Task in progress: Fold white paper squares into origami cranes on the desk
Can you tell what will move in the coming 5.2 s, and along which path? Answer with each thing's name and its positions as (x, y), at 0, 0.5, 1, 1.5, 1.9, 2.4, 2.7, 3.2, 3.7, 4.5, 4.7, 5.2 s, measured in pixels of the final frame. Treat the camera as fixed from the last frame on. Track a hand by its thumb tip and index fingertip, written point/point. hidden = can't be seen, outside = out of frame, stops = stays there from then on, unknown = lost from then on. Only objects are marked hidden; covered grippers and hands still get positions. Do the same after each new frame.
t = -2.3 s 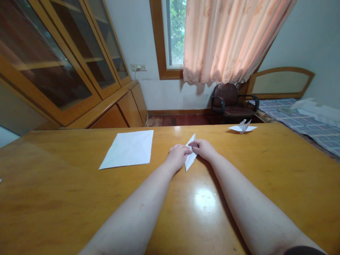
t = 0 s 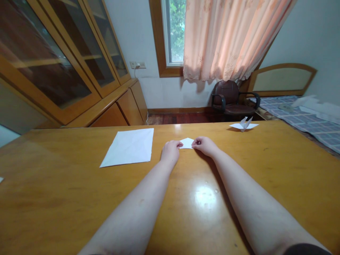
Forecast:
left hand: (178, 147)/(183, 146) (183, 151)/(187, 145) (191, 156)/(191, 145) unknown

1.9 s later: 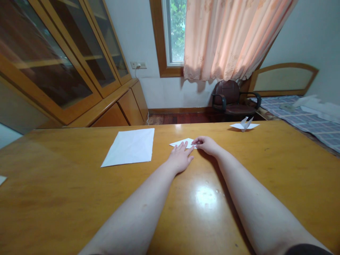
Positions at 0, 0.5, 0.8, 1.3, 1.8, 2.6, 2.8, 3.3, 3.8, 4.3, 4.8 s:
left hand: (193, 157)/(194, 147) (193, 157)/(194, 146) (193, 157)/(193, 145) (194, 156)/(192, 145) (188, 149)/(188, 150) (188, 150)/(182, 146) (187, 151)/(185, 143) (189, 148)/(186, 145) (192, 154)/(189, 144) (182, 149)/(185, 146) (183, 146)/(182, 146)

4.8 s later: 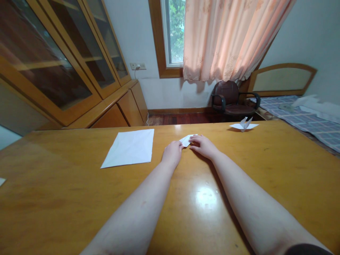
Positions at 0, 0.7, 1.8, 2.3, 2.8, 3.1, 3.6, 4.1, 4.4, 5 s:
left hand: (182, 146)/(182, 147) (182, 147)/(182, 148) (183, 148)/(180, 150) (182, 149)/(181, 148) (189, 154)/(188, 150) (190, 156)/(187, 149) (187, 153)/(182, 150) (186, 151)/(181, 149) (184, 151)/(180, 150) (185, 149)/(187, 148)
right hand: (190, 147)/(188, 142) (191, 147)/(188, 142) (191, 146)/(195, 147) (192, 147)/(191, 146) (191, 146)/(195, 144) (194, 145)/(195, 142) (196, 145)/(192, 136) (193, 145)/(188, 142) (193, 145)/(187, 142) (192, 147)/(186, 146)

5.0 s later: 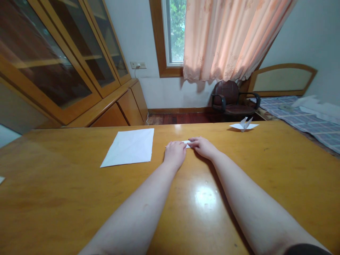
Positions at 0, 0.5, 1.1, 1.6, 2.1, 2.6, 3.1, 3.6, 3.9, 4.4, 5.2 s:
partly folded white paper crane: (186, 145) (186, 147) (186, 147) (187, 150) (187, 149) (187, 148) (187, 149) (185, 141) (189, 137) (189, 143) (188, 143)
left hand: (185, 148)/(187, 147) (185, 149)/(185, 149) (184, 147)/(183, 149) (183, 147)/(184, 145) (184, 149)/(183, 147) (183, 149)/(184, 148) (186, 148)/(185, 149) (181, 141)/(175, 133) (188, 142)/(184, 141) (188, 144)/(188, 146) (188, 142)/(187, 143)
right hand: (192, 146)/(186, 146) (189, 149)/(185, 145) (188, 146)/(185, 147) (189, 146)/(189, 149) (191, 147)/(191, 146) (191, 147)/(192, 147) (189, 148)/(189, 149) (191, 143)/(192, 145) (191, 139)/(193, 141) (188, 146)/(186, 144) (188, 145)/(188, 143)

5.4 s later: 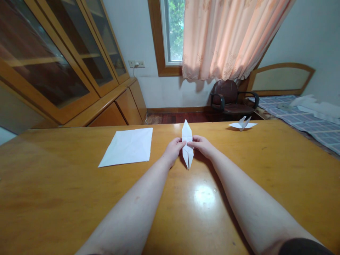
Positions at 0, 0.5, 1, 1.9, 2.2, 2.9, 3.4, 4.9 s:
partly folded white paper crane: (187, 144) (187, 142) (191, 142) (193, 140) (195, 137) (193, 139) (189, 141) (180, 134)
left hand: (187, 142)/(187, 142) (189, 142)/(185, 141) (190, 146)/(189, 147) (189, 145)/(186, 147) (190, 146)/(185, 145) (189, 144)/(187, 141) (186, 143)/(184, 138) (176, 135)/(175, 134)
right hand: (188, 144)/(185, 143) (187, 143)/(188, 143) (189, 141)/(188, 141) (189, 142)/(189, 141) (192, 137)/(192, 137) (190, 139)/(189, 139) (188, 142)/(187, 141) (201, 134)/(187, 138)

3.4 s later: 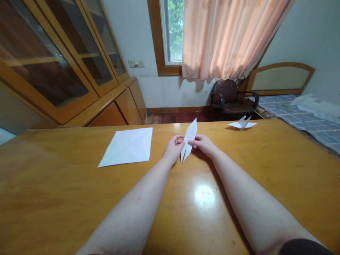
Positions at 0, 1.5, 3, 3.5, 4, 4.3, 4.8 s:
partly folded white paper crane: (189, 140) (180, 134) (187, 144) stops
left hand: (186, 143)/(184, 138) (176, 135)/(175, 134) (188, 143)/(187, 139) (184, 142)/(178, 132) (185, 145)/(185, 140) stops
right hand: (188, 142)/(187, 141) (201, 134)/(187, 138) (189, 143)/(193, 140) stops

